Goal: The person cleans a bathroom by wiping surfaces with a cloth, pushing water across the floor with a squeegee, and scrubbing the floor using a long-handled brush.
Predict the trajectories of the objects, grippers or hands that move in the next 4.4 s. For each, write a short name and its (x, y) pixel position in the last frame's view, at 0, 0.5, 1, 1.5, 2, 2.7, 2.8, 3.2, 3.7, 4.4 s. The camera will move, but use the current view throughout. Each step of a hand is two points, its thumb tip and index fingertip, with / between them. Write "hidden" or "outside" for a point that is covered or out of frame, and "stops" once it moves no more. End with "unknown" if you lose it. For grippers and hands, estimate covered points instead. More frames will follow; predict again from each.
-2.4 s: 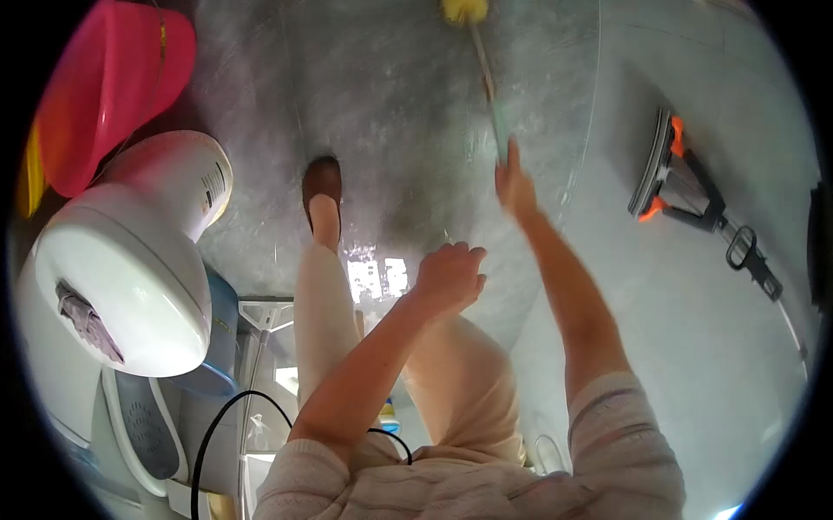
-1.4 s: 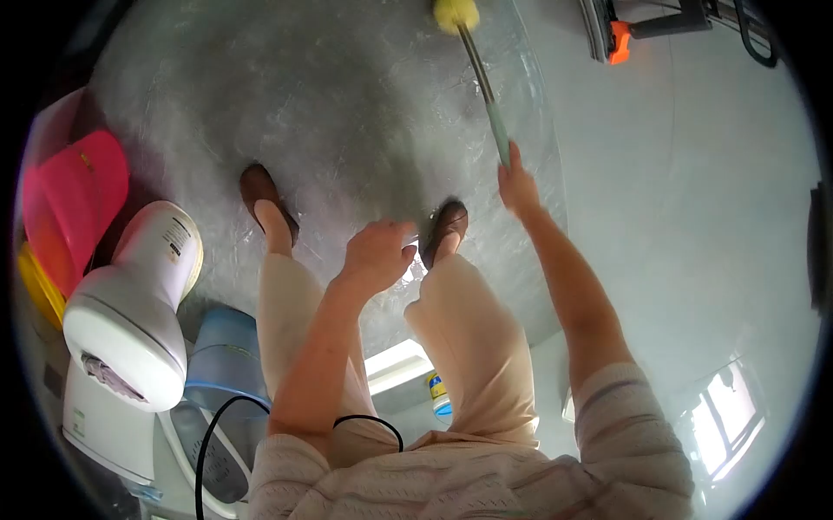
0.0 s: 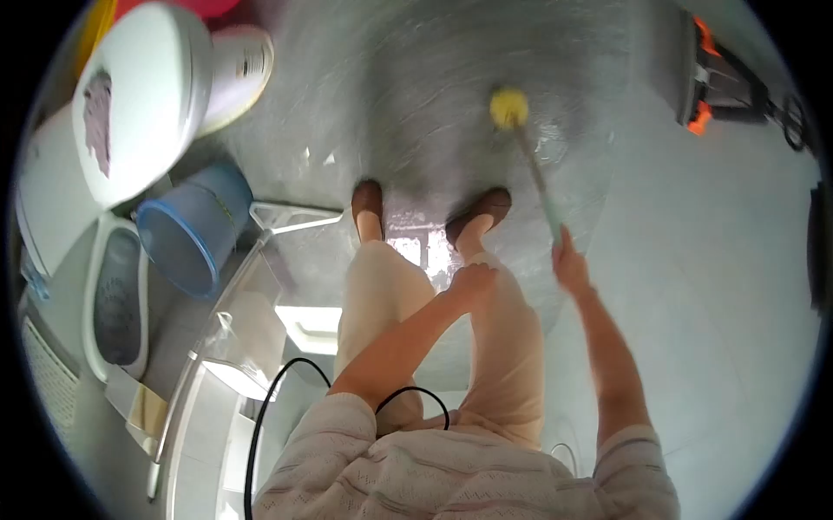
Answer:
long-handled brush with yellow head: (535, 169) (354, 106) (348, 42) (252, 147) (243, 139) (279, 96) (238, 127) (331, 21) (293, 120) (224, 144)
left hand: (489, 292)/(492, 280) (455, 306)/(462, 288) (440, 306)/(448, 286) (437, 302)/(445, 284) (431, 291)/(439, 273) (407, 268)/(413, 244) (408, 264)/(414, 241) (414, 268)/(421, 246) (425, 274)/(433, 253) (400, 265)/(409, 244)
right hand: (557, 241)/(569, 217) (415, 160)/(415, 131) (388, 111)/(395, 82) (314, 157)/(301, 140) (299, 126)/(287, 114) (324, 84)/(309, 70) (280, 111)/(269, 100) (373, 50)/(377, 29) (347, 150)/(343, 125) (266, 141)/(262, 126)

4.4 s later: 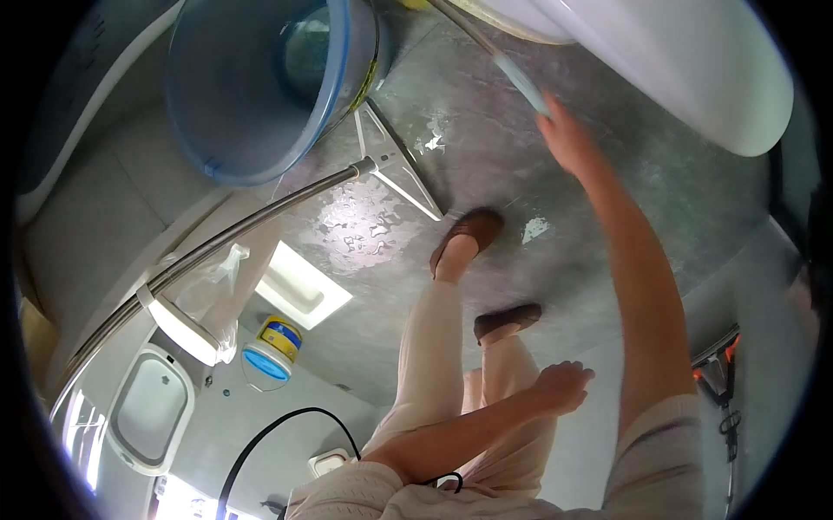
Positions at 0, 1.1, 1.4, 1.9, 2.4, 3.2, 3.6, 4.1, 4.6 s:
long-handled brush with yellow head: (482, 42) (636, 193) (599, 223) (649, 199) (683, 170) (587, 275) (560, 208) (587, 274) (561, 346)
left hand: (579, 393)/(586, 376) (560, 403)/(564, 389) (559, 405)/(564, 391) (556, 405)/(562, 391) (558, 406)/(564, 392) (575, 409)/(581, 394) (574, 404)/(580, 389) (559, 408)/(566, 394) (538, 413)/(543, 401)
right hand: (544, 127)/(549, 102) (609, 269)/(621, 255) (591, 300)/(604, 286) (623, 259)/(633, 249) (648, 237)/(656, 231) (610, 340)/(619, 320) (589, 296)/(600, 274) (572, 347)/(586, 334) (529, 386)/(543, 382)

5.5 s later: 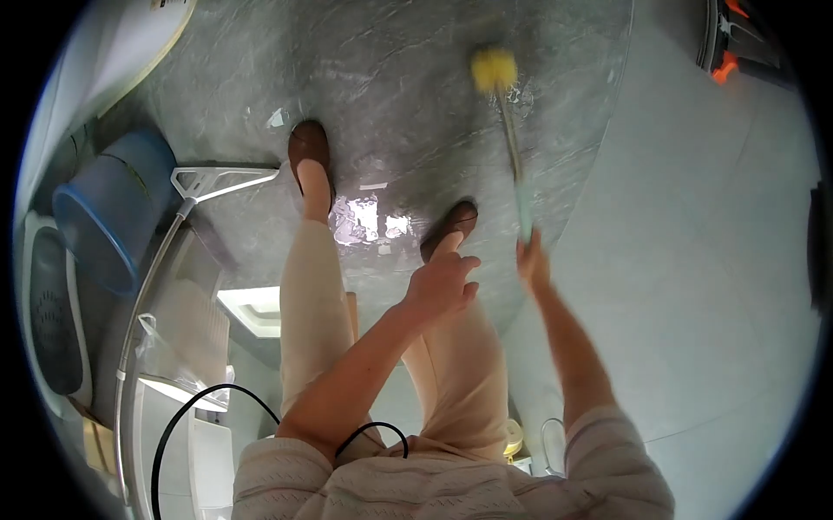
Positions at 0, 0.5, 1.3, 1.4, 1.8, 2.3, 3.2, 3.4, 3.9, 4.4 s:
long-handled brush with yellow head: (513, 149) (515, 142) (388, 178) (402, 202) (354, 172) (365, 164) (421, 207) (459, 285) (517, 373) (501, 447)
white floor squeegee with metal pole: (130, 338) (130, 338) (130, 338) (130, 338) (130, 338) (130, 338) (130, 338) (130, 338) (130, 338) (108, 368)
left hand: (472, 287)/(473, 264) (482, 286)/(480, 265) (429, 331)/(430, 313) (421, 334)/(423, 316) (407, 341)/(408, 321) (409, 338)/(409, 317) (429, 314)/(427, 294) (402, 325)/(401, 307) (141, 435)/(139, 420) (109, 413)/(113, 407)
right hand: (521, 238)/(535, 222) (526, 228)/(541, 212) (451, 243)/(453, 217) (464, 266)/(467, 241) (406, 230)/(415, 204) (419, 228)/(427, 203) (462, 287)/(474, 271) (488, 369)/(495, 355) (537, 423)/(543, 410) (528, 481)/(535, 469)

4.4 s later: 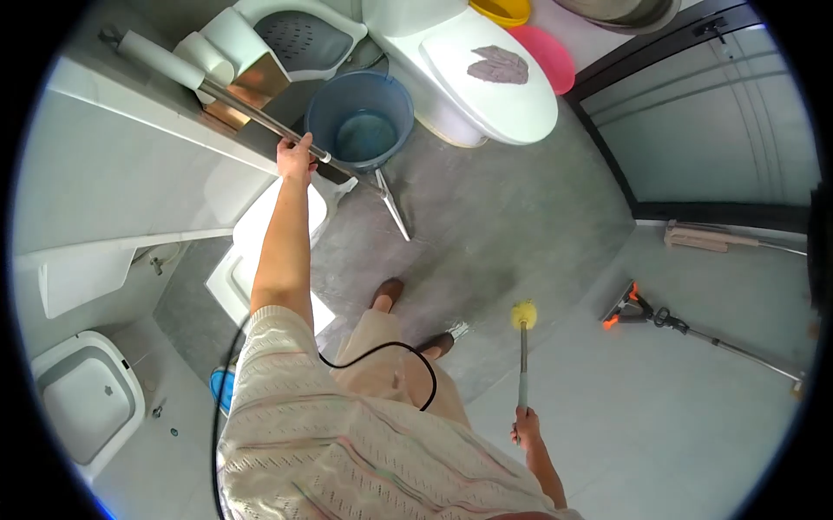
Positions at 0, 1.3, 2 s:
long-handled brush with yellow head: (523, 361) (523, 296) (513, 293)
white floor squeegee with metal pole: (273, 125) (382, 34) (379, 34)
left hand: (308, 134)/(306, 139) outside/(394, 6) (393, 167)/(388, 159)
right hand: (520, 409)/(518, 411) (526, 343)/(523, 348) (513, 336)/(509, 344)

